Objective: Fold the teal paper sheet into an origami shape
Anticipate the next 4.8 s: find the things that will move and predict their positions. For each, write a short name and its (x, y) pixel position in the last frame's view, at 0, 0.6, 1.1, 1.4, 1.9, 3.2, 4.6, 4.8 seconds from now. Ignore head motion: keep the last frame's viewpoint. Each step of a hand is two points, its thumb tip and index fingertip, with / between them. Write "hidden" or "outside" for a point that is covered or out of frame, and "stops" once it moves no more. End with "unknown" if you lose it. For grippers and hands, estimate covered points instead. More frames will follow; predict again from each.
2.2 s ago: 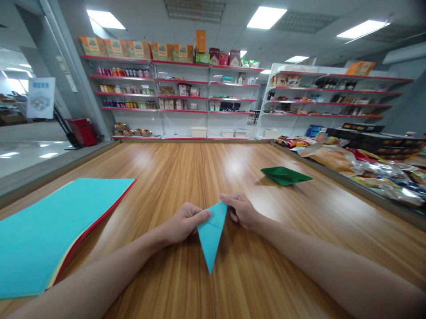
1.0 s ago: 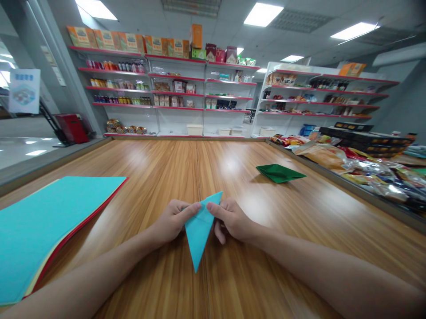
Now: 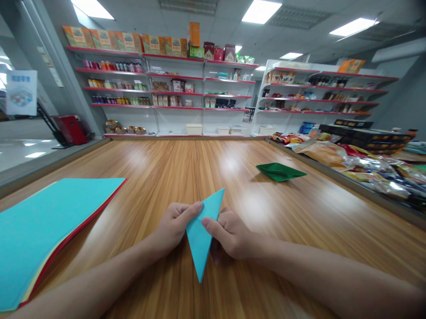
folded teal paper: (202, 231) (203, 226) (203, 219) (203, 219) (199, 213) (197, 209) (201, 239) (203, 242)
left hand: (204, 204)/(190, 228) (200, 201)/(186, 225) (197, 198)/(184, 222) (197, 199)/(184, 222) (195, 194)/(181, 216) (189, 193)/(180, 212) (204, 213)/(187, 236) (206, 214)/(187, 234)
right hand: (205, 221)/(217, 256) (202, 222)/(217, 247) (200, 227)/(206, 257) (197, 237)/(207, 267) (196, 246)/(213, 276) (193, 248)/(211, 267) (209, 215)/(224, 237) (213, 215)/(230, 235)

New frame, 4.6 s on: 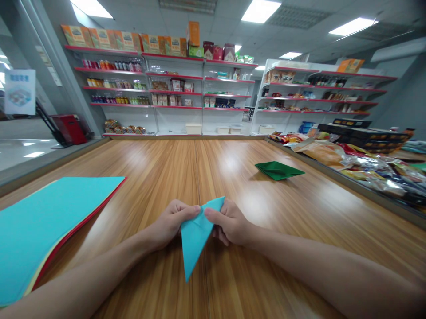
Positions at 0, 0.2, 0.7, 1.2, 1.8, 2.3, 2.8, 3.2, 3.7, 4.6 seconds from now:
folded teal paper: (198, 232) (200, 235) (199, 232) (201, 232) (198, 226) (198, 223) (199, 238) (195, 228) (189, 224) (190, 253)
left hand: (201, 208)/(185, 229) (203, 208)/(184, 228) (201, 207)/(183, 228) (203, 210)/(185, 232) (202, 207)/(199, 226) (200, 203)/(195, 223) (197, 196)/(189, 218) (188, 192)/(183, 214) (179, 189)/(178, 210) (204, 202)/(190, 228)
right hand: (205, 209)/(220, 231) (209, 209)/(226, 228) (213, 193)/(221, 216) (211, 197)/(222, 221) (205, 203)/(214, 228) (200, 220)/(208, 245) (192, 238)/(212, 259) (190, 252)/(210, 270) (189, 260)/(214, 267) (200, 234)/(217, 256)

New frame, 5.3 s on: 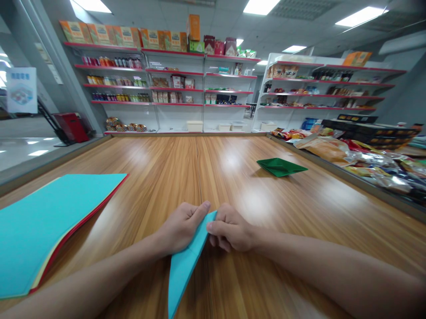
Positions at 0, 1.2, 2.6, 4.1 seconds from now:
folded teal paper: (188, 255) (191, 247) (195, 212) (199, 215)
left hand: (210, 205)/(212, 238) (202, 199)/(197, 224) (202, 207)/(207, 191) (199, 204)/(209, 197)
right hand: (207, 226)/(216, 247) (203, 215)/(213, 236) (201, 226)/(193, 190) (206, 207)/(197, 185)

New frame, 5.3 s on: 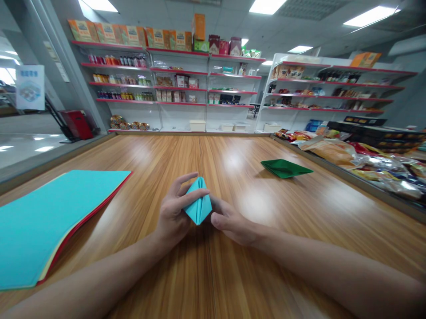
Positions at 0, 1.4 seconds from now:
left hand: (203, 204)/(212, 194) (203, 208)/(206, 211)
right hand: (212, 220)/(191, 200) (201, 223)/(200, 200)

